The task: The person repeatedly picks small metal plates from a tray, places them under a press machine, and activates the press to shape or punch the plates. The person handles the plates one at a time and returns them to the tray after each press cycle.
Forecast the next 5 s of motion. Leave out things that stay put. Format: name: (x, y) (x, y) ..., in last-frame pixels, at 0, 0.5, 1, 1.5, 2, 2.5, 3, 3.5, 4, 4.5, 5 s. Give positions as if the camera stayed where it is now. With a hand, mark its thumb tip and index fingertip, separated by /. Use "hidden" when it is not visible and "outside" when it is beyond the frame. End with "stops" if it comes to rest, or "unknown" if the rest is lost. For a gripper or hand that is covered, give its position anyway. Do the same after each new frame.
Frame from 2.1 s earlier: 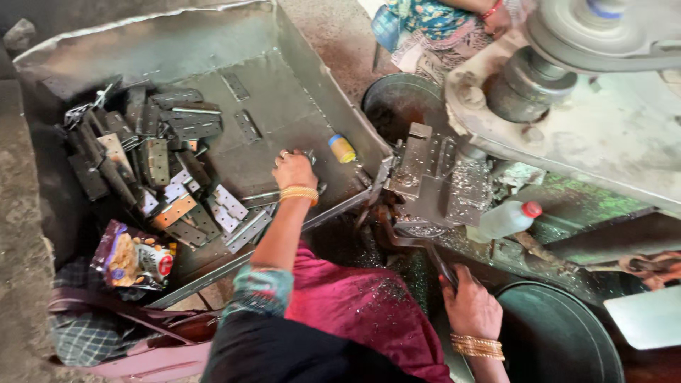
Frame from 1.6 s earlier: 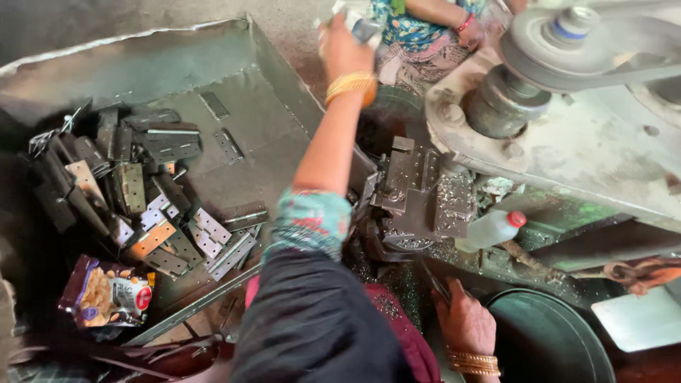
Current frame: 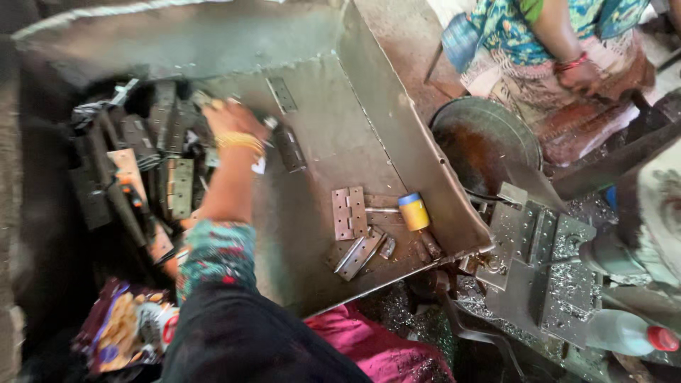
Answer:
bent metal press lever: (492, 338) (492, 338) (492, 338) (497, 317) (530, 328) (581, 346) (581, 346) (535, 333) (496, 329) (497, 325) (498, 315)
handful of steel hinges: (218, 115) (332, 221) (332, 221) hidden hidden hidden hidden hidden hidden hidden hidden
steel hinge 1: (282, 95) (282, 95) (335, 115) (367, 228) outside (541, 366) (538, 358) (535, 271) (550, 264) (550, 241) (554, 220)
left hand: (265, 122)/(239, 111) (318, 121)/(312, 123) (342, 137)/(340, 128) (363, 218)/(362, 200) (526, 333)/(523, 305) (500, 318)/(492, 313) (482, 300)/(481, 294) (504, 277)/(495, 265) (526, 268)/(518, 248) (524, 252)/(520, 239) (527, 237)/(524, 221)

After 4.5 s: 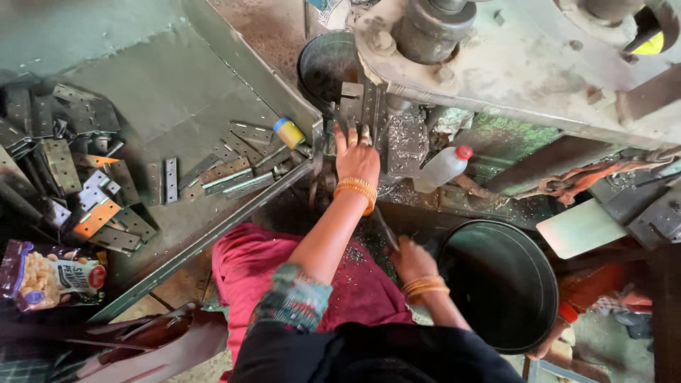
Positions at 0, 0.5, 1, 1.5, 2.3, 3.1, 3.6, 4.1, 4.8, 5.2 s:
bent metal press lever: (381, 221) (381, 214) (386, 214) (386, 218) (379, 222) (384, 236) (376, 221) (389, 219) stops
steel hinge 1: (362, 133) (362, 117) (362, 170) (362, 161) (364, 136) (360, 127) hidden hidden hidden hidden
steel hinge 2: (227, 173) (227, 173) (227, 173) (227, 173) (227, 173) (227, 173) (228, 187) (263, 161) (363, 147) (362, 142)
left hand: (369, 154)/(368, 146) (369, 142)/(368, 131) (369, 190)/(370, 171) (369, 180)/(364, 180) (375, 155)/(371, 152) (371, 151)/(368, 143) (238, 174)/(238, 166) (260, 167)/(259, 155) (372, 168)/(366, 165) (372, 163)/(368, 154)
right hand: (389, 252)/(400, 250) (391, 252)/(401, 247) (392, 239)/(403, 230) (386, 240)/(402, 228) (391, 250)/(402, 249) (392, 258)/(402, 254) (392, 259)/(403, 254) (398, 251)/(412, 244) (388, 251)/(399, 241) (389, 249)/(402, 246)

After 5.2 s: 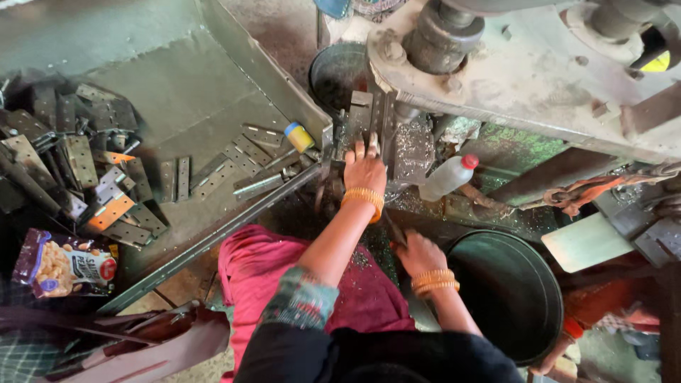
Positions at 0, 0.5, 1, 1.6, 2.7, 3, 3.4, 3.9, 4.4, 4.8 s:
steel hinge 2: (369, 145) (368, 145) (370, 144) (371, 156) (368, 141) (369, 142) (368, 129) (365, 135) (367, 126) hidden
left hand: (378, 166)/(374, 157) (375, 168)/(372, 167) (381, 163)/(378, 154) (377, 173)/(375, 163) (376, 165)/(373, 154) (374, 167)/(374, 161) (376, 159)/(373, 152) (379, 157)/(376, 143) (380, 149)/(376, 136) (241, 204)/(250, 175)

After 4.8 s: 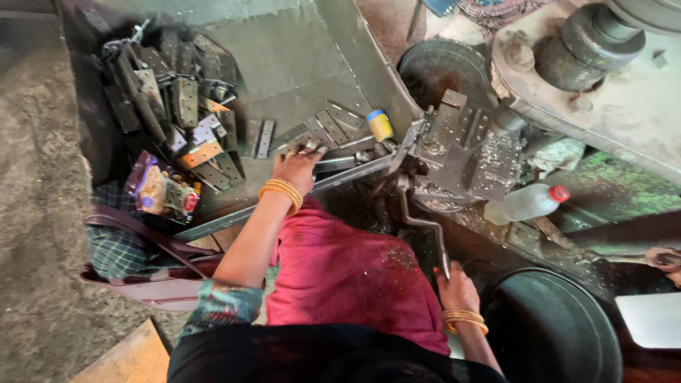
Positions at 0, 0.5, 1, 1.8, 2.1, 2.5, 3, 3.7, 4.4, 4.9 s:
bent metal press lever: (435, 227) (436, 221) (453, 230) (442, 230) (442, 232) (445, 221) (448, 226) (454, 217) (457, 228) (449, 233)
steel hinge 3: (334, 164) (363, 143) (451, 161) (447, 151) (447, 148) (452, 140) (455, 129) (437, 173) (446, 148) (453, 144)
left hand: (310, 173)/(324, 147) (349, 147)/(351, 135) (456, 186)/(449, 182) (453, 173)/(450, 170) (455, 163)/(454, 153) (454, 157)/(452, 154) (457, 150)/(456, 142) (438, 190)/(445, 182) (461, 175)/(451, 169) (459, 171)/(454, 160)
right hand: (438, 266)/(452, 267) (436, 261)/(446, 263) (448, 255)/(466, 256) (443, 259)/(455, 260) (447, 256)/(461, 257) (451, 252)/(463, 251) (444, 257)/(457, 256) (460, 240)/(467, 238) (455, 250)/(471, 241) (444, 264)/(457, 264)

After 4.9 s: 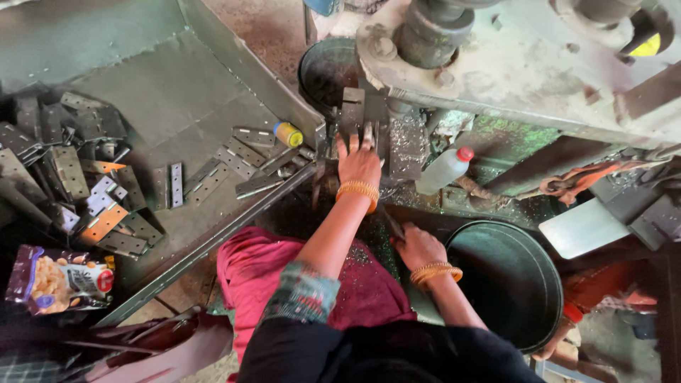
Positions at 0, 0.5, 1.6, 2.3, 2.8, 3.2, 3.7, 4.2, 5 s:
steel hinge 4: (205, 181) (205, 181) (210, 187) (216, 194) (365, 152) (363, 139) (362, 143) (362, 135) (365, 116)
left hand: (375, 161)/(369, 151) (372, 149)/(369, 141) (209, 189)/(204, 188) (225, 192)/(228, 186) (377, 179)/(378, 160) (370, 162)/(367, 150) (374, 166)/(371, 149) (373, 159)/(370, 145) (375, 143)/(374, 130)
right hand: (390, 250)/(402, 246) (391, 252)/(402, 247) (395, 257)/(406, 251) (397, 255)/(408, 248) (392, 242)/(405, 232) (393, 247)/(405, 237) (394, 240)/(407, 230) (398, 242)/(409, 236) (396, 252)/(406, 247)

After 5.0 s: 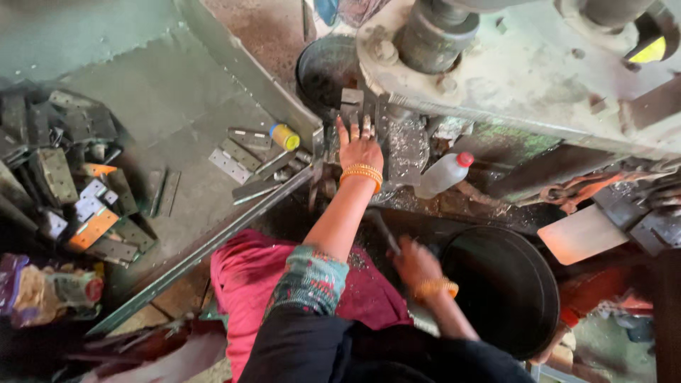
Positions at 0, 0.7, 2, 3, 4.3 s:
steel hinge 4: (362, 122) (378, 159) (361, 152) (362, 120) hidden
steel hinge 5: (235, 161) (235, 161) (235, 161) (235, 161) (268, 162)
left hand: (371, 149)/(370, 135) (376, 184)/(381, 169) (368, 170)/(367, 161) (368, 153)/(370, 137) (278, 164)/(269, 156)
right hand: (391, 258)/(401, 254) (391, 247)/(404, 236) (391, 254)/(399, 251) stops

